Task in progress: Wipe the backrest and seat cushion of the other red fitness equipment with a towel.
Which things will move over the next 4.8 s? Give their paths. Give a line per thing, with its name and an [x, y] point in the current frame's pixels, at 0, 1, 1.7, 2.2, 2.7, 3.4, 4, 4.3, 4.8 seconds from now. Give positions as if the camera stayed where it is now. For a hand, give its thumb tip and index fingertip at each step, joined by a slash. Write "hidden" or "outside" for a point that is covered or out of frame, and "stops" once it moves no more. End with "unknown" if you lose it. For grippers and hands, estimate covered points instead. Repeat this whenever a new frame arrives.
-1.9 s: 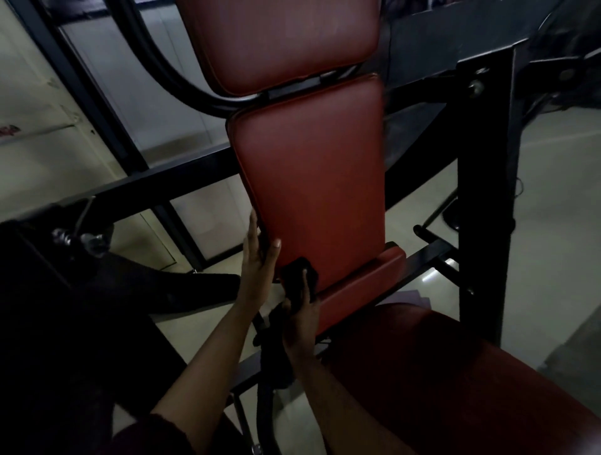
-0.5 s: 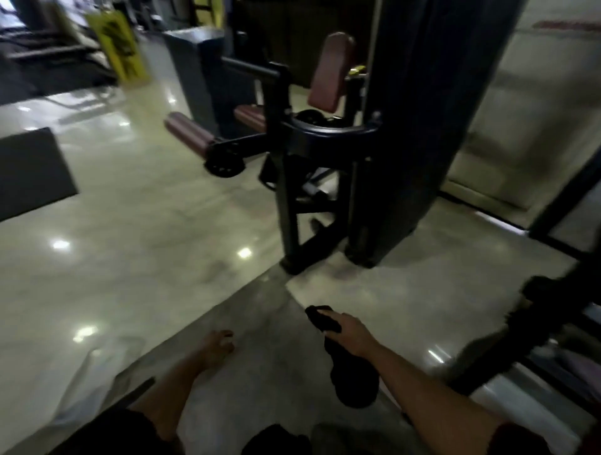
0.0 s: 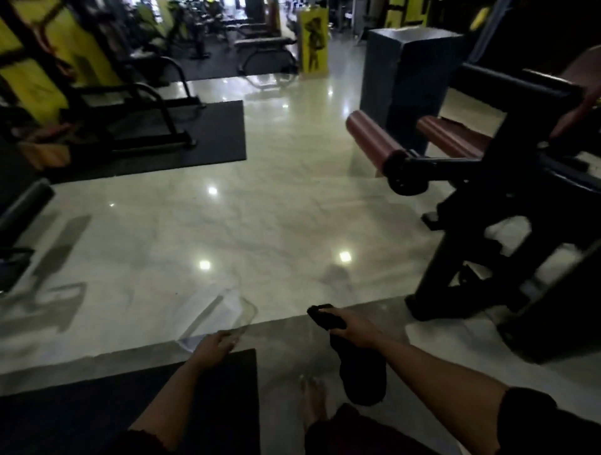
black towel: [357, 362] [284, 164] [316, 125] [335, 106] [363, 107] [422, 93] [479, 87] [501, 88] [530, 84]
left hand: [232, 340]/[229, 330] [218, 153]/[218, 155] [280, 101]/[281, 103] [316, 90]/[319, 92] [370, 89]/[374, 92] [440, 77]/[445, 81] [495, 76]/[503, 79] [520, 69]/[530, 69] [571, 63]/[590, 55]
right hand: [331, 330]/[323, 306] [278, 152]/[278, 145] [317, 114]/[320, 108] [340, 99]/[347, 95] [374, 100]/[383, 99] [433, 86]/[444, 84] [490, 80]/[503, 76] [518, 79]/[532, 76] [545, 79]/[559, 78]

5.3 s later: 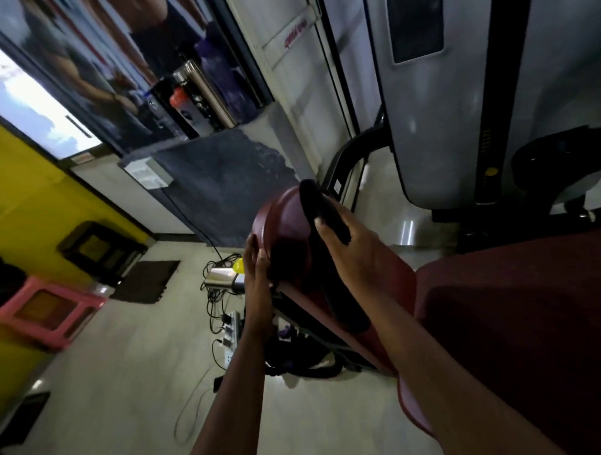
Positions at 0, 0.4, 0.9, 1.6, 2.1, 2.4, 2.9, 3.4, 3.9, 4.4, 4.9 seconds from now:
black towel: [327, 263] [283, 236] [328, 233] [312, 224] [374, 286] [318, 273] [382, 326] [380, 282] [411, 326] [393, 335] [412, 294]
left hand: [262, 244]/[260, 227] [252, 216]/[272, 213] [261, 222]/[263, 204] [278, 258]/[253, 238] [287, 267]/[252, 248] [298, 285]/[264, 271] [337, 289]/[282, 282] [337, 290]/[277, 283] [351, 302]/[290, 298] [362, 313]/[306, 306] [363, 312]/[301, 304]
right hand: [317, 219]/[321, 197] [276, 231]/[282, 204] [332, 206]/[341, 189] [313, 209]/[322, 188] [377, 243]/[384, 241] [319, 270]/[328, 246] [382, 288]/[396, 278] [376, 240]/[386, 230] [408, 279]/[419, 274] [393, 311]/[407, 301] [400, 261]/[408, 254]

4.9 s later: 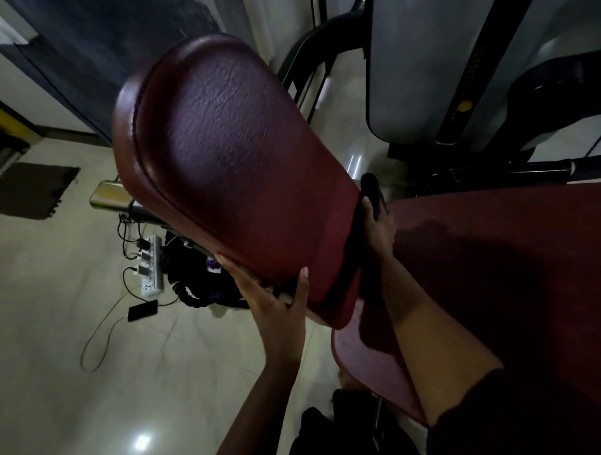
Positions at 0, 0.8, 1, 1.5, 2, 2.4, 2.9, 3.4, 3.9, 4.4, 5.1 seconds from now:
black towel: [367, 239] [348, 344] [346, 292] [234, 212] [212, 158] [295, 146] [353, 234] [353, 233] [350, 310] [415, 282] [388, 335]
left hand: [311, 266]/[217, 253] [307, 270]/[217, 253] [265, 263]/[176, 248] [229, 258]/[185, 229] [238, 247]/[180, 235] [246, 240]/[177, 233] [272, 240]/[187, 238] [318, 278]/[246, 276] [313, 276]/[246, 275] [324, 291]/[264, 287] [322, 295]/[263, 287]
right hand: [362, 197]/[372, 190] [353, 307]/[362, 285] [342, 253]/[351, 223] [222, 220]/[218, 165] [197, 177]/[188, 118] [289, 126]/[301, 90] [349, 196]/[362, 177] [355, 204]/[362, 180] [355, 273]/[366, 256] [392, 258]/[396, 232] [373, 343]/[360, 332]

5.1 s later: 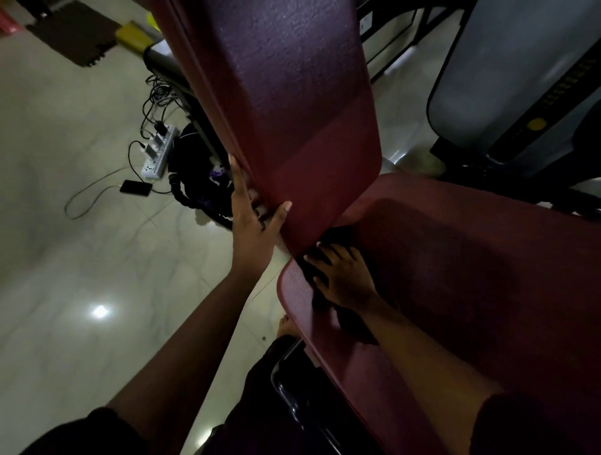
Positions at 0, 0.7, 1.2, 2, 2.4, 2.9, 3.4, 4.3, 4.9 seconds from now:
black towel: [336, 286] [333, 334] [336, 184] [345, 153] [329, 219] [271, 189] outside [318, 145] [328, 225]
left hand: [287, 202]/[233, 163] [284, 201]/[236, 168] [235, 143]/[188, 95] [252, 101]/[169, 41] [253, 101]/[171, 42] [214, 69]/[149, 17] outside outside [184, 59]/[177, 23]
right hand: [318, 285]/[312, 273] [321, 367]/[320, 329] [347, 182]/[359, 131] [361, 114]/[384, 97] [352, 173]/[373, 181] [280, 171]/[307, 138] outside [336, 90]/[364, 93] [333, 144]/[340, 123]

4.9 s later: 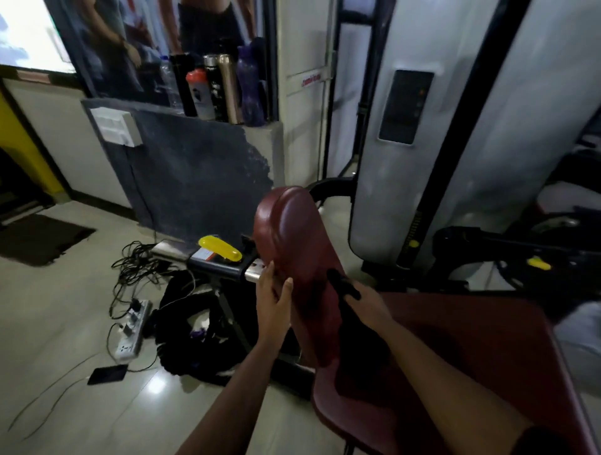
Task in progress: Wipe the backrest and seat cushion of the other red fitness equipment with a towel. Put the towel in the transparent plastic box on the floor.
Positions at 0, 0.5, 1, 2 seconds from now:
black towel: [357, 333] outside outside hidden
left hand: [293, 278]/[277, 263] [458, 378]/[454, 357] outside unknown
right hand: [347, 294]/[343, 283] [537, 441]/[538, 415] outside unknown

